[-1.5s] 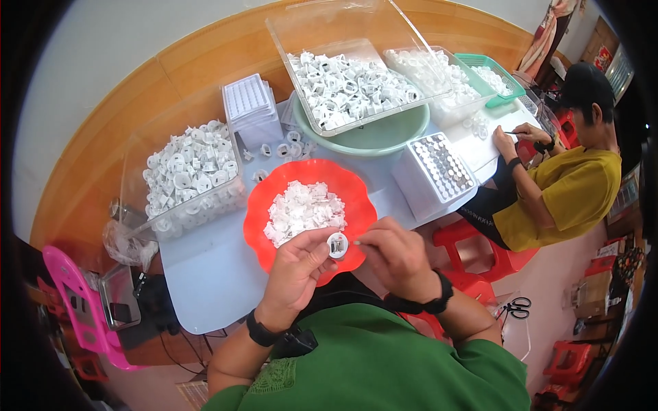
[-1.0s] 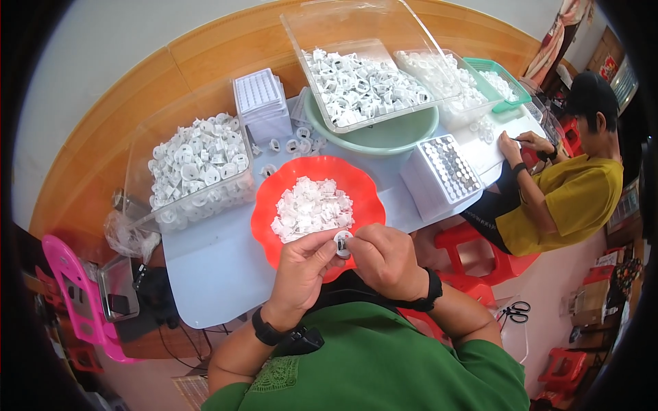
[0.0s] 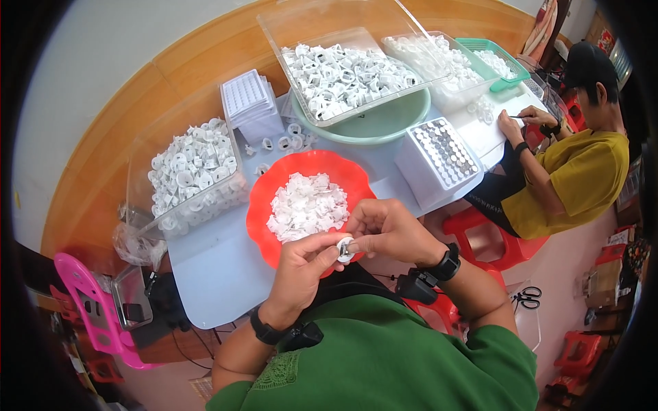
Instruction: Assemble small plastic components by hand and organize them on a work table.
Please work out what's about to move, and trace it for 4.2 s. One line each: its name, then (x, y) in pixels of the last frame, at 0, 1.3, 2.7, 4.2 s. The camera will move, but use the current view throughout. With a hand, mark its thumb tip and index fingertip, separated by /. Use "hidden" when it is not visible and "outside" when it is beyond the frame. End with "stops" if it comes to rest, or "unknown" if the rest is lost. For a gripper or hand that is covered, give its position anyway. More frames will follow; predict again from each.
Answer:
round white plastic housing: (345, 249) (323, 251) (261, 235) (301, 238)
left hand: (338, 249)/(348, 236) (328, 261)/(327, 242) (250, 237)/(260, 224) (286, 238)/(300, 227)
right hand: (350, 247)/(354, 237) (337, 259)/(331, 253) (343, 220)/(337, 221) (324, 224)/(314, 220)

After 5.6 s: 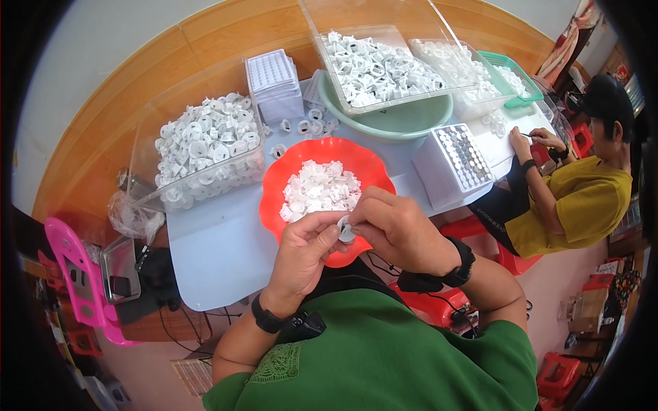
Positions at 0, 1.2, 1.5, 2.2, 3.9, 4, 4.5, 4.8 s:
round white plastic housing: (347, 229) (308, 217) (179, 130) hidden hidden hidden hidden hidden
round white plastic housing: hidden hidden hidden hidden (336, 223) (337, 224) (320, 224) (322, 226)
left hand: (337, 228)/(346, 214) (302, 213)/(312, 203) (172, 128)/(181, 123) (264, 209)/(273, 199) (327, 227)/(333, 214) (327, 227)/(332, 215) (312, 226)/(318, 210) (312, 229)/(320, 215)
right hand: (360, 229)/(360, 223) (350, 241)/(357, 233) (360, 236)/(364, 232) (387, 90)/(383, 91) (346, 219)/(347, 221) (346, 219)/(347, 220) (373, 213)/(376, 208) (463, 173)/(466, 175)

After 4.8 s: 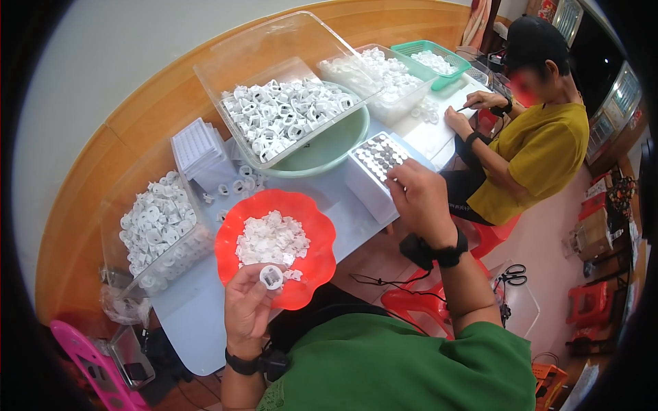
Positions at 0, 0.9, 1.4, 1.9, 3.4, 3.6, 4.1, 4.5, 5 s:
round white plastic housing: (271, 276) (284, 274) (293, 278) (304, 285) (300, 273) (297, 275) (298, 278) stops
silver button battery: hidden hidden hidden hidden hidden (373, 213) (299, 278) (298, 281) (303, 278)
left hand: (262, 281)/(267, 266) (275, 280)/(282, 263) (286, 283)/(293, 265) (301, 288)/(305, 272) (288, 277)/(295, 264) (286, 275)/(295, 262) (290, 281)/(299, 266) (296, 284)/(301, 269) (299, 281)/(306, 267)
right hand: (389, 184)/(393, 185) (370, 215)/(369, 210) (306, 277)/(305, 274) (307, 283)/(314, 273) (409, 178)/(405, 175) (380, 220)/(378, 211) (310, 277)/(307, 274) (308, 282)/(311, 279) (314, 275)/(315, 271)

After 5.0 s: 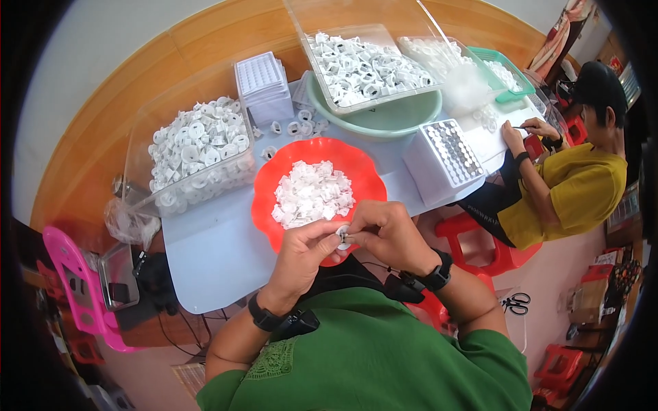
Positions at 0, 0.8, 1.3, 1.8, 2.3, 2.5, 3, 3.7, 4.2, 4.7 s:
round white plastic housing: (342, 237) (341, 232) (344, 235) (343, 242) (345, 242) (310, 220) (276, 225) (280, 225) (278, 219) (299, 219)
left hand: (339, 237)/(349, 225) (334, 232)/(345, 221) (340, 238)/(349, 222) (353, 252)/(352, 231) (351, 253)/(351, 234) (307, 225)/(311, 212) (263, 226)/(276, 211) (266, 220)/(282, 209) (266, 216)/(280, 205) (314, 214)/(314, 206)
right hand: (355, 236)/(359, 231) (349, 231)/(358, 228) (351, 236)/(359, 230) (361, 248)/(360, 241) (358, 252)/(358, 245) (346, 229)/(345, 221) (344, 229)/(344, 224) (333, 232)/(329, 227) (322, 212)/(321, 210) (327, 209)/(327, 214)

